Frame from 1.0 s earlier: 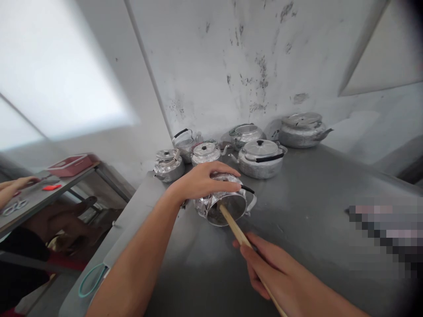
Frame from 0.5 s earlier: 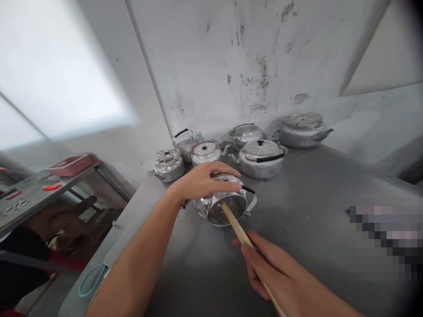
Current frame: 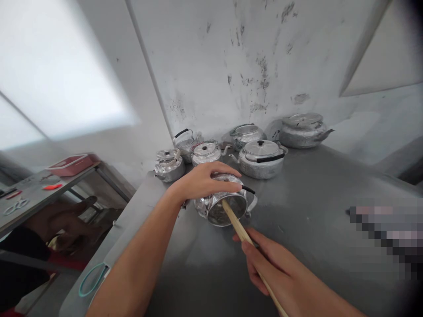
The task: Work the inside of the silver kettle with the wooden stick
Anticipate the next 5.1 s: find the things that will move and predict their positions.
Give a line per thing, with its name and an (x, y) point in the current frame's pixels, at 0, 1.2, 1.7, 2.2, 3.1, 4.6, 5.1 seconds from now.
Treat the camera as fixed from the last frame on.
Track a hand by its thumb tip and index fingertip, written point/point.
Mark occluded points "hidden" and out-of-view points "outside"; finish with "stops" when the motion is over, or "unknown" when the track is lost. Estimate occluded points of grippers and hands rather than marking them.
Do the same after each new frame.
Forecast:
dented silver kettle without lid: (225, 201) (216, 192) (217, 194) (219, 198) stops
wooden stick: (248, 243) (247, 227) hidden hidden (246, 237) hidden hidden
left hand: (243, 187)/(244, 180) (225, 170)/(228, 169) (234, 180)/(238, 172) (240, 186)/(242, 177) stops
right hand: (239, 235)/(246, 262) (241, 231)/(242, 240) unknown

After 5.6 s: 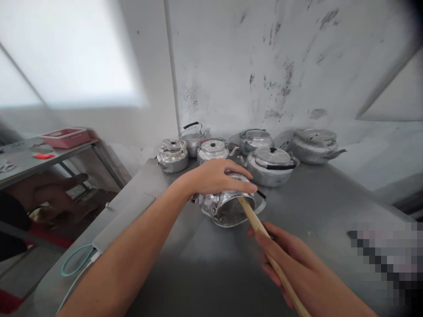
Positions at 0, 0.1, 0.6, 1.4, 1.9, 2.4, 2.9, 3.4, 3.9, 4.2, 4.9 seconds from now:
dented silver kettle without lid: (229, 202) (230, 203) (232, 206) (234, 211) (229, 207) (231, 211) (231, 209) stops
wooden stick: (266, 241) (266, 243) (274, 251) (271, 252) (269, 248) (278, 250) (266, 256) (267, 251) (268, 249) (265, 247) (260, 246)
left hand: (259, 190)/(257, 182) (260, 192)/(258, 183) (268, 204)/(264, 190) (271, 220)/(268, 194) (256, 209)/(260, 192) (274, 219)/(265, 197) (269, 213)/(264, 196) (267, 209)/(264, 194) (265, 207)/(262, 192) stops
right hand: (249, 229)/(256, 253) (247, 233)/(254, 255) (256, 245)/(256, 257) (258, 242)/(250, 249) (257, 241)/(259, 263) (271, 258)/(262, 262) (264, 261)/(259, 271) (265, 257)/(260, 269) (262, 249)/(259, 269) (260, 248)/(253, 259) (256, 247)/(246, 252)

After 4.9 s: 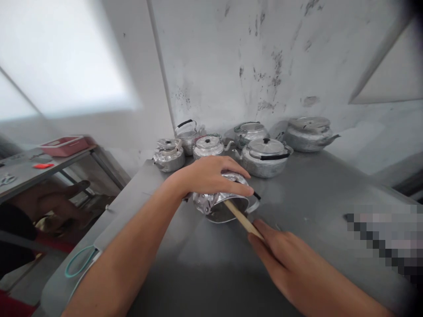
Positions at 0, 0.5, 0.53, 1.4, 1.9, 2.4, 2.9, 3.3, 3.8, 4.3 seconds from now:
wooden stick: (256, 234) (257, 232) (256, 233) (255, 233) (258, 231) (256, 232) (250, 247) (246, 248) (246, 250) (233, 249)
right hand: (252, 235)/(244, 241) (250, 233)/(242, 237) (250, 233)/(242, 237) (251, 232)/(245, 241) (252, 231)/(246, 239) (249, 232)/(241, 243) (239, 240)/(239, 258) (233, 244)/(230, 244) (227, 251)/(231, 250) (212, 243)/(217, 240)

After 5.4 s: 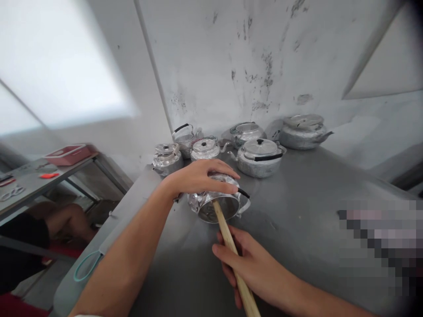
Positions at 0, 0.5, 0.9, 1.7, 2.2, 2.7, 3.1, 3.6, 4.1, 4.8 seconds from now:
wooden stick: (232, 248) (232, 245) (230, 244) (230, 242) (229, 241) (228, 240) stops
right hand: (209, 245)/(216, 247) (211, 238)/(216, 252) (213, 242)/(218, 259) unknown

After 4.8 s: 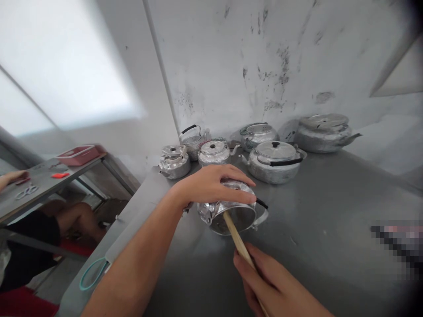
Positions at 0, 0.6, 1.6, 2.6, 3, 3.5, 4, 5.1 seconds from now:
wooden stick: (245, 255) (246, 255) (247, 253) (246, 252) (245, 254) (246, 253) (246, 252) (246, 247)
left hand: (259, 201)/(260, 189) (259, 201)/(261, 188) (255, 197)/(258, 186) (255, 196)/(259, 186) (255, 196)/(259, 186) (255, 196)/(259, 186) (255, 196)/(258, 186) (246, 190)/(251, 181)
right hand: (233, 255)/(237, 276) (232, 253)/(234, 275) (235, 246)/(236, 271) (231, 244)/(230, 267) (231, 245)/(233, 271) (223, 240)/(228, 254) (231, 238)/(231, 263) (234, 239)/(233, 260)

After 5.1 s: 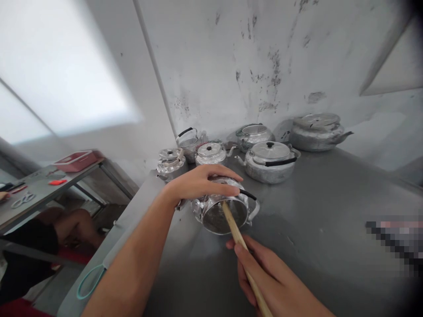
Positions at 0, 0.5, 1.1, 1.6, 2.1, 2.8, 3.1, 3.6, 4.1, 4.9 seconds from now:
left hand: (240, 191)/(246, 182) (246, 198)/(252, 185) (245, 196)/(250, 185) (241, 191)/(246, 182) (241, 190)/(246, 182) (241, 190)/(247, 182) (241, 190)/(247, 182) (241, 190)/(246, 182) (246, 197)/(251, 185) (246, 197)/(251, 185)

